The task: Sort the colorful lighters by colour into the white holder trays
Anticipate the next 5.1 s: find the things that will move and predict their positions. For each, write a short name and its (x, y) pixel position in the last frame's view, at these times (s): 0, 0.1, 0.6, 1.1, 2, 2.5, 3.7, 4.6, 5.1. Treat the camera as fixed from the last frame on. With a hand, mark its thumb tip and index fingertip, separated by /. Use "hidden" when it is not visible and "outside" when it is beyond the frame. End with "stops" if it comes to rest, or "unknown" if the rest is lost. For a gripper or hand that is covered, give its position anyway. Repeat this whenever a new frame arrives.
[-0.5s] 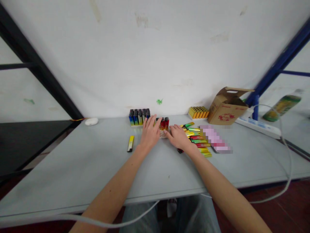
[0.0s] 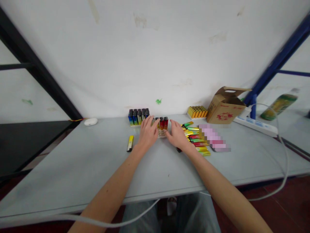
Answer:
red and gold lighter: hidden hidden hidden (173, 131) (174, 130) (174, 130) (170, 127) (166, 128) (162, 130)
left hand: (155, 128)/(159, 120) (155, 128)/(159, 119) (151, 136)/(144, 119) (150, 137)/(147, 124) (150, 137)/(148, 127) (150, 138)/(148, 125) (150, 136)/(147, 124) (144, 127)/(144, 130) (158, 136)/(157, 133)
right hand: (166, 130)/(169, 120) (167, 128)/(172, 117) (170, 127)/(171, 117) (176, 129)/(172, 130) (174, 130)/(172, 129) (173, 130)/(171, 129) (167, 122)/(162, 123) (168, 119)/(164, 124) (162, 126)/(162, 123)

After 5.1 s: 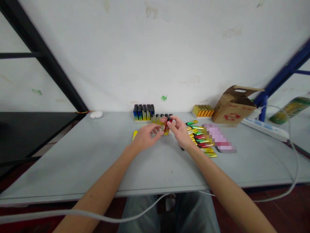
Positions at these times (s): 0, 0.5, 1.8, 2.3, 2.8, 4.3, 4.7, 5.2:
red and gold lighter: (168, 126) (163, 131) (159, 133) (159, 133) (159, 133) (152, 130) stops
left hand: (163, 133)/(162, 130) (168, 134)/(169, 133) (160, 130)/(160, 135) (160, 131)/(161, 136) (161, 130)/(161, 135) (148, 115)/(155, 132) (149, 117)/(151, 134) unknown
right hand: (168, 122)/(168, 120) (167, 121)/(163, 122) (164, 127)/(162, 129) (164, 128)/(162, 129) (164, 128)/(162, 130) (160, 134)/(157, 138) stops

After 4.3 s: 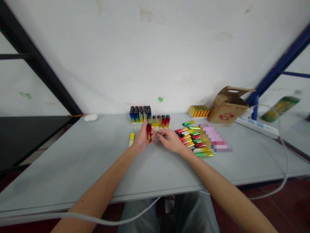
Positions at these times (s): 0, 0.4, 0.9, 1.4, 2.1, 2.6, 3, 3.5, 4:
red and gold lighter: (149, 131) (148, 131) (148, 131) (148, 131) (148, 131) (150, 130) (150, 129) (148, 125) (148, 125)
right hand: (157, 136)/(154, 139) (157, 136)/(154, 138) (157, 137)/(154, 140) (156, 138)/(154, 140) (156, 140)/(154, 142) (157, 140)/(156, 143) (158, 139)/(156, 141) (161, 134)/(158, 134) (160, 142)/(158, 135)

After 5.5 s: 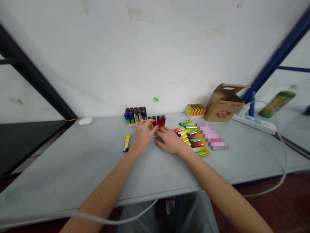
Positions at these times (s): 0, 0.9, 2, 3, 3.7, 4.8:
red and gold lighter: (179, 129) (179, 129) (179, 129) (173, 129) (162, 127) (155, 131)
left hand: (156, 126)/(154, 122) (154, 124)/(154, 119) (146, 132)/(142, 121) (148, 137)/(147, 134) stops
right hand: (156, 142)/(155, 136) (156, 142)/(155, 136) (173, 130)/(174, 127) (174, 130)/(169, 130) (159, 127)/(157, 126) (153, 134)/(151, 131)

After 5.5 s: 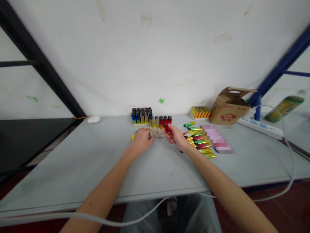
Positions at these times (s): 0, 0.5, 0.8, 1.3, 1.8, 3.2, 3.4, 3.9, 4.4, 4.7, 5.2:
red and gold lighter: (169, 131) (167, 132) (170, 127) (165, 130) (165, 131) (152, 128) (152, 129) (150, 130) (147, 131) (148, 131) (149, 132)
left hand: (154, 136)/(153, 134) (153, 133)/(152, 132) (162, 133)/(163, 135) (169, 136)/(168, 139) (168, 137)/(167, 143) (155, 125)/(158, 128) (156, 124)/(159, 127) (145, 118)/(153, 131) (144, 117)/(148, 135) (146, 119)/(148, 137) (147, 121)/(149, 136)
right hand: (166, 124)/(164, 133) (167, 123)/(162, 131) (172, 120)/(164, 124) (167, 124)/(164, 128) (168, 125)/(165, 128) (179, 117)/(165, 122) (170, 122)/(163, 128) (160, 140)/(158, 135) stops

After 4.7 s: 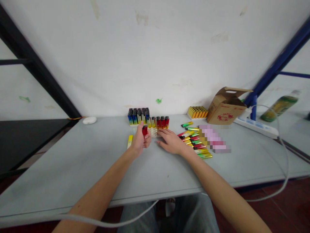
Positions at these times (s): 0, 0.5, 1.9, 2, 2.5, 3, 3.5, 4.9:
red and gold lighter: (145, 132) (146, 133) (147, 133) (147, 133) (147, 132) (147, 131) (147, 131) (159, 132)
left hand: (143, 119)/(145, 138) (144, 121)/(146, 137) (146, 126)/(148, 138) (146, 126)/(148, 138) (142, 120)/(149, 136) (152, 127)/(153, 131) (151, 128)/(159, 126) (165, 136)/(166, 138)
right hand: (157, 142)/(156, 134) (158, 142)/(156, 134) (157, 142)/(156, 135) (157, 142)/(156, 134) (157, 142)/(156, 135) (158, 142)/(156, 135) (158, 142)/(156, 135) (161, 129)/(160, 129)

